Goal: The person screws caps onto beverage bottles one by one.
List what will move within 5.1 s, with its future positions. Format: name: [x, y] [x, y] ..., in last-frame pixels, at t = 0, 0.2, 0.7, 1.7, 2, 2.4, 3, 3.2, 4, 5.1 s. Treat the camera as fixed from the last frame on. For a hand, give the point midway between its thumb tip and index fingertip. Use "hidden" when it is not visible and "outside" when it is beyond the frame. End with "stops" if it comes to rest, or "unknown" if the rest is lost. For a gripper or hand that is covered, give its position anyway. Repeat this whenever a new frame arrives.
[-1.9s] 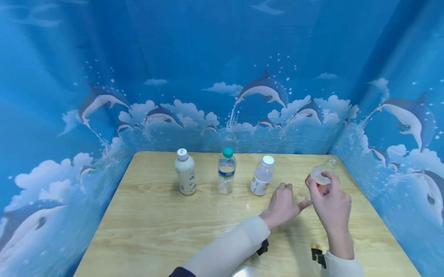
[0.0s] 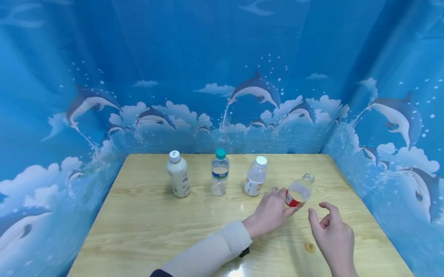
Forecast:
clear bottle with red label: [298, 195] [291, 199] [276, 208] [280, 208] stops
yellow bottle cap: [310, 247] [310, 247] [310, 247] [310, 247] [310, 245] [310, 243] [311, 208] [303, 196] [291, 191] [292, 188]
left hand: [293, 202] [286, 205] [272, 212] stops
right hand: [316, 209] [313, 216] [306, 237] [305, 245] [308, 246] [306, 245] [308, 209] [301, 198] [287, 191] [286, 190]

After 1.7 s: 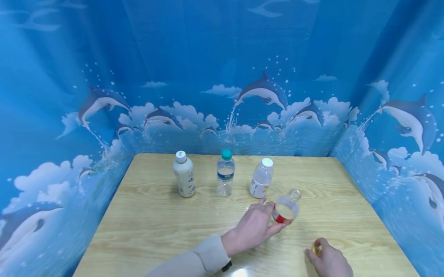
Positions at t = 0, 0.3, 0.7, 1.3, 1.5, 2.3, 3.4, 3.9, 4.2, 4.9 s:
yellow bottle cap: [317, 249] [317, 249] [316, 248] [318, 212] [310, 199] [297, 193] stops
right hand: [311, 249] [314, 250] [312, 249] [314, 213] [307, 201] [294, 194] [292, 193] [292, 196] [293, 194] [298, 195]

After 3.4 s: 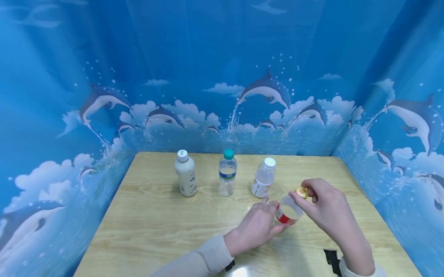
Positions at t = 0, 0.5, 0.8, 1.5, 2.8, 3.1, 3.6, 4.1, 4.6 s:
left hand: [283, 214] [283, 214] [283, 214] [283, 214] [289, 220] stops
right hand: [296, 194] [296, 197] [297, 195] [302, 196] [304, 196] [303, 203] [307, 201] [305, 198] [308, 204]

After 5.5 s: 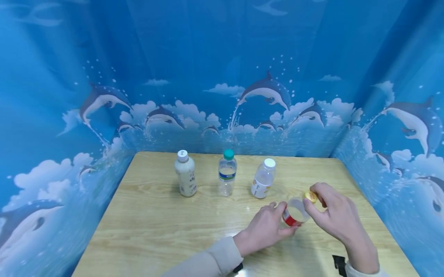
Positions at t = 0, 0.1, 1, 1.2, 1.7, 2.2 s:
clear bottle with red label: [295, 213] [295, 212] [296, 213] [296, 212] [298, 208] [305, 191]
yellow bottle cap: [311, 197] [309, 196] [311, 196] [310, 196] [312, 191] [318, 174]
left hand: [292, 218] [292, 219] [292, 217] [292, 217] [294, 212] [300, 196]
right hand: [307, 200] [307, 201] [309, 199] [311, 201] [311, 194] [316, 178]

